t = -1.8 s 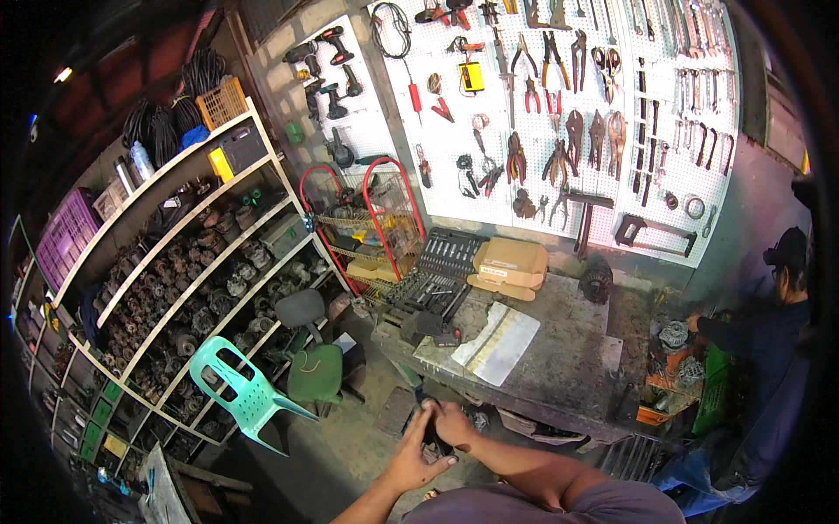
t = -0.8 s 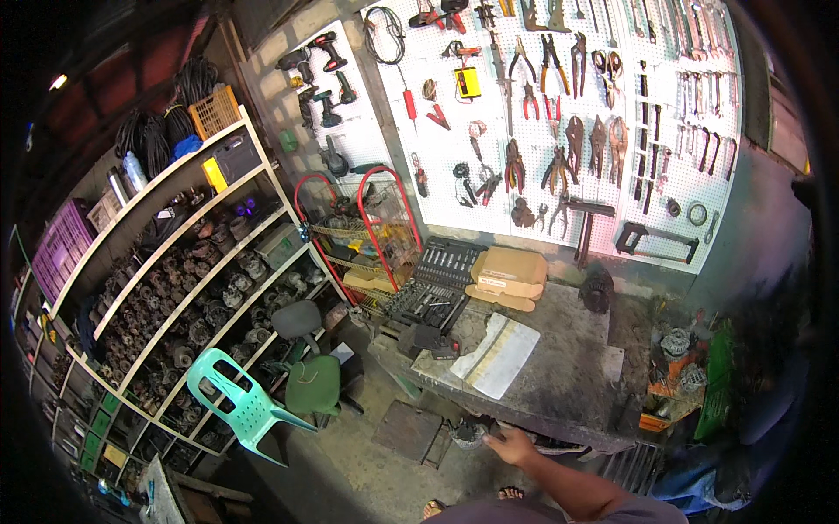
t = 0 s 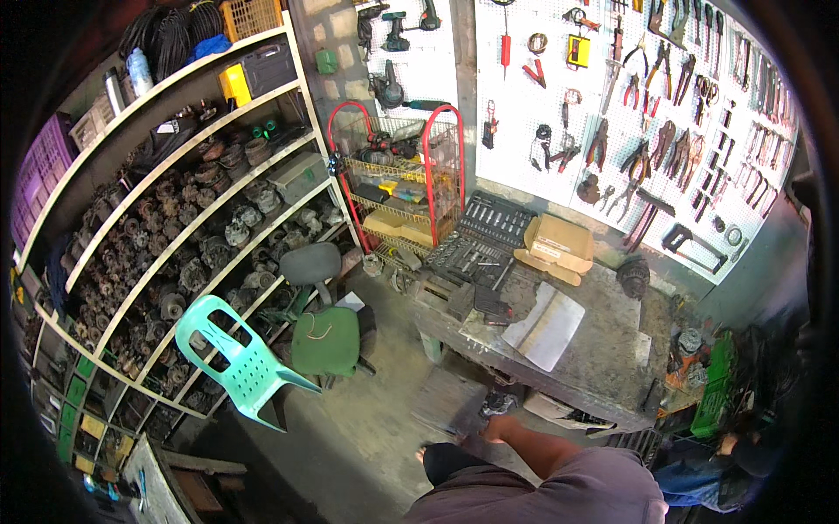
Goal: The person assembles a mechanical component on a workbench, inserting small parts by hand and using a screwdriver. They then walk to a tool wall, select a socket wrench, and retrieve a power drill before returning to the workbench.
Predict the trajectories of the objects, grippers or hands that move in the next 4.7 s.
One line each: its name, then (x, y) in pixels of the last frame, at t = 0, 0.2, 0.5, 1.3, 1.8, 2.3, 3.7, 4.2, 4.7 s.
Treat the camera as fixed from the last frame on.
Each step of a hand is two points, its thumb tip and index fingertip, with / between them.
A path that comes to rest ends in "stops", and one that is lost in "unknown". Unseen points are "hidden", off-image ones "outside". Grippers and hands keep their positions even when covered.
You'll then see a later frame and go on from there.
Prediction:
dark green rag: hidden hidden hidden (285, 311) (366, 215) (416, 168) (415, 174) stops
black battery charger: (496, 309) (496, 309) (496, 309) (496, 309) (496, 309) (498, 316) (534, 304) stops
left hand: (357, 467)/(356, 468) (336, 444)/(336, 447) (307, 408)/(308, 413) (293, 317)/(291, 313) (375, 218)/(370, 214) (425, 170)/(423, 165) (423, 177)/(420, 173) stops
right hand: (481, 435)/(493, 430) (471, 427)/(479, 425) (428, 379)/(442, 385) (430, 353)/(438, 358) (472, 328)/(474, 340) (499, 338)/(495, 340) (488, 276)/(491, 285) (501, 299)/(503, 305) (491, 286)/(495, 290)

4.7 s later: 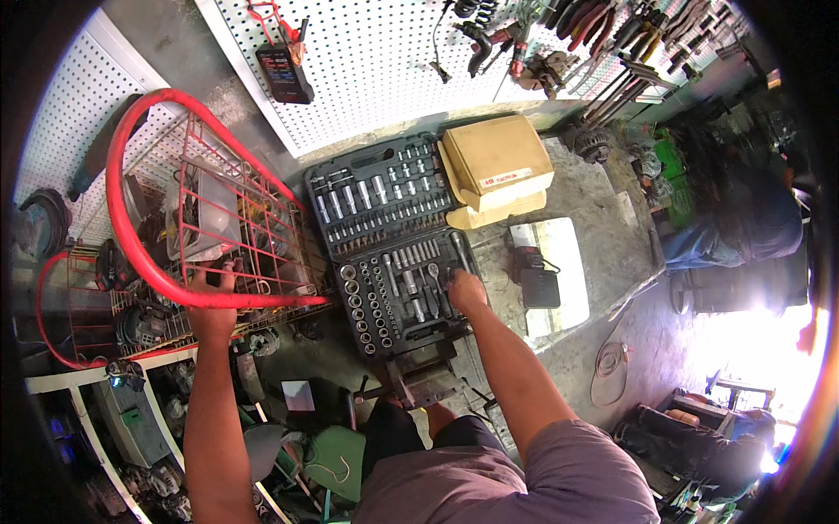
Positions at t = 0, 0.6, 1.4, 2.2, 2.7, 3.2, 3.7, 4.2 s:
short chrome socket extension: hidden (452, 290) (461, 290) (477, 284) (481, 291) (472, 296) (459, 296) hidden
right hand: (450, 282)/(455, 279) (451, 279)/(468, 275) (468, 291)/(473, 285) (475, 285)/(480, 278) (488, 286)/(481, 277) (476, 297)/(470, 284) (463, 298)/(457, 285) (475, 293)/(479, 293)

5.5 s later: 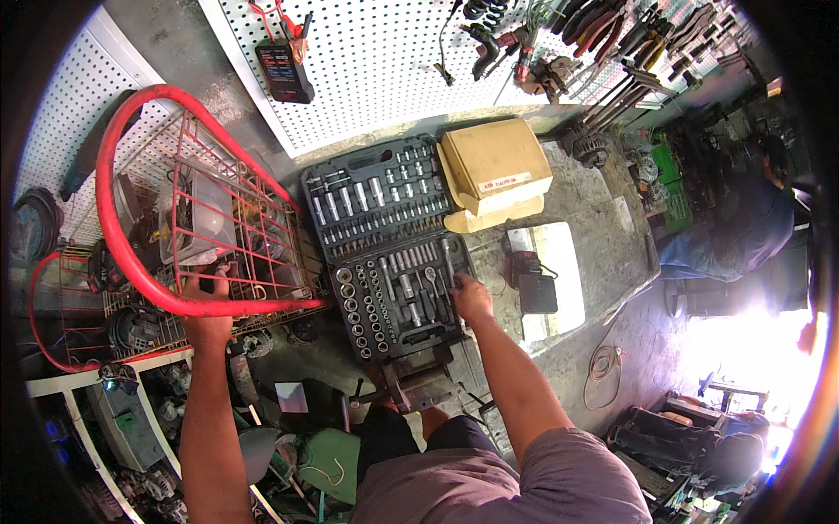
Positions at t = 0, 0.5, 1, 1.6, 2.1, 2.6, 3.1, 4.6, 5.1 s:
right hand: (452, 290)/(457, 278) (452, 282)/(455, 273) (458, 307)/(468, 304) (473, 299)/(480, 288) (458, 298)/(458, 289) (458, 295)/(460, 288) (457, 294)/(459, 289) (466, 297)/(471, 298) (454, 295)/(463, 294)

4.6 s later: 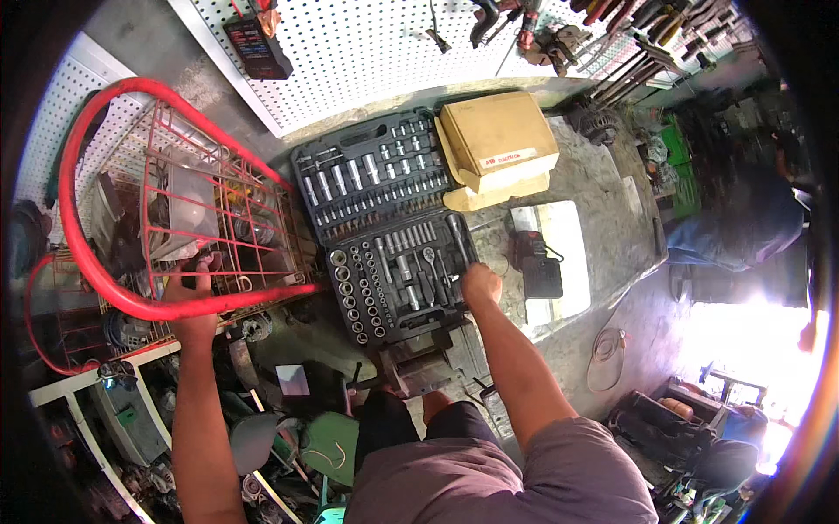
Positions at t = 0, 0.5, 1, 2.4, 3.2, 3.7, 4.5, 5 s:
dark green rag: (189, 278) (191, 273) (190, 275) (192, 273) (197, 265) (201, 269) (208, 274) (208, 278)
black socket set case: (384, 225) (384, 225) (384, 225) (384, 225) (384, 225) (384, 225) (377, 224) (370, 191)
long chrome extension bar: hidden (450, 248) (455, 262) (448, 249) (436, 207) stops
left hand: (200, 263)/(189, 257) (204, 258)/(193, 253) (204, 259)/(196, 251) (208, 259)/(194, 252) (214, 256)/(190, 254) (216, 263)/(206, 267) (214, 271)/(205, 261) (219, 270)/(208, 259)
right hand: (468, 274)/(473, 275) (454, 272)/(464, 271) (450, 252)/(460, 246) (458, 279)/(470, 279) (462, 313)/(473, 308) (377, 139)/(371, 140) (368, 130)/(362, 136) (369, 112)/(364, 113)

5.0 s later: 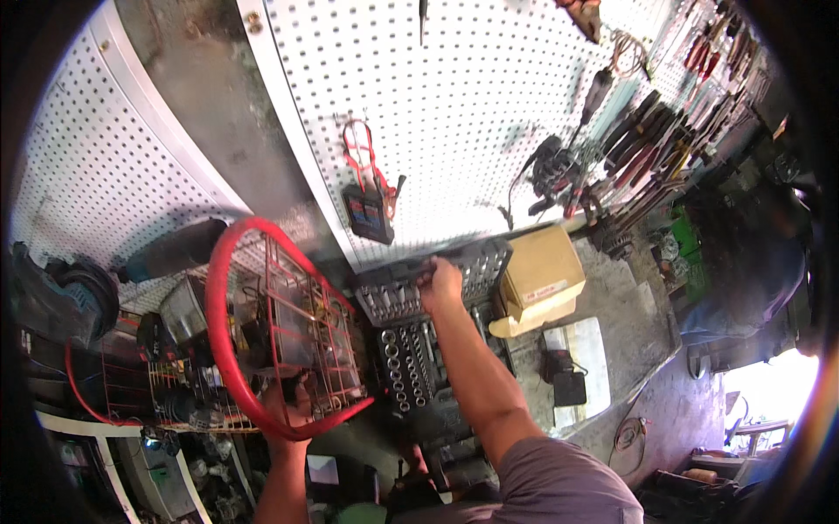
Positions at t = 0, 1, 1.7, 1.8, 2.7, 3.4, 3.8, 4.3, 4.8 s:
dark green rag: (290, 389) (269, 374) (299, 365) (302, 368) (331, 498) (333, 513) (372, 501) (377, 514) (195, 432)
black battery charger: (566, 380) (566, 380) (565, 369) (562, 384) (262, 411) stops
left hand: (303, 385)/(289, 372) (287, 368)/(265, 358) (311, 363)/(289, 353) (311, 367)/(289, 357) (339, 506)/(336, 504) (338, 515)/(327, 509) (362, 488)/(359, 460) (389, 520)/(368, 501) (203, 430)/(188, 424)
right hand: (432, 256)/(428, 257) (485, 455)/(489, 438) (577, 361)/(573, 363) (579, 375)/(580, 375) (267, 394)/(281, 379) (308, 467)/(280, 447) (383, 521)/(364, 486) (491, 453)/(492, 424) (414, 482)/(402, 451)

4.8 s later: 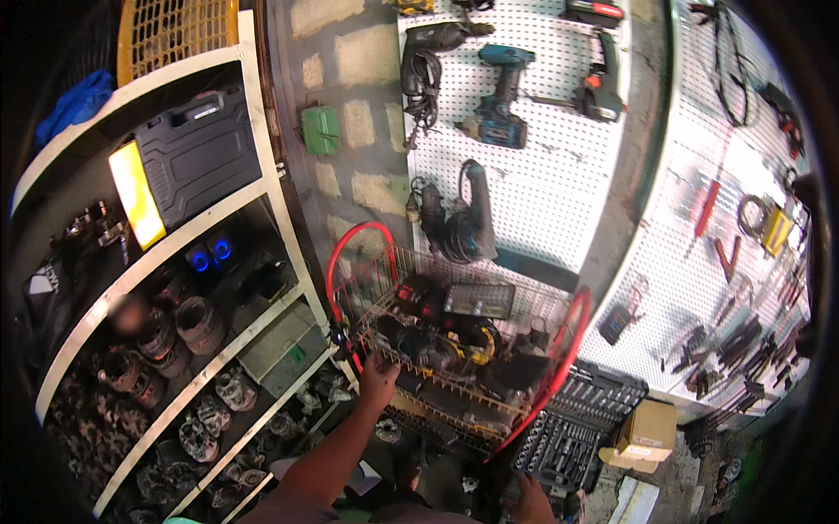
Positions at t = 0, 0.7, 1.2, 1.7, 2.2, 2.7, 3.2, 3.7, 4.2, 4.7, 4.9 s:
corded angle grinder: (417, 345) (403, 337) (413, 298) (490, 385) (532, 324) (584, 212) (612, 178) (608, 171) stops
left hand: (398, 365)/(376, 353) (413, 323)/(402, 329) (421, 326)/(412, 278) (472, 410)/(500, 356) (529, 332)/(562, 285) (583, 176)/(610, 151) (608, 124)/(620, 112) (602, 113)/(614, 107) stops
right hand: (506, 499)/(518, 473) (438, 438)/(447, 404) (474, 447)/(486, 407) (510, 345)/(517, 308) (570, 233)/(586, 203) (613, 83)/(619, 76) (612, 56)/(624, 47) (605, 47)/(618, 41) stops

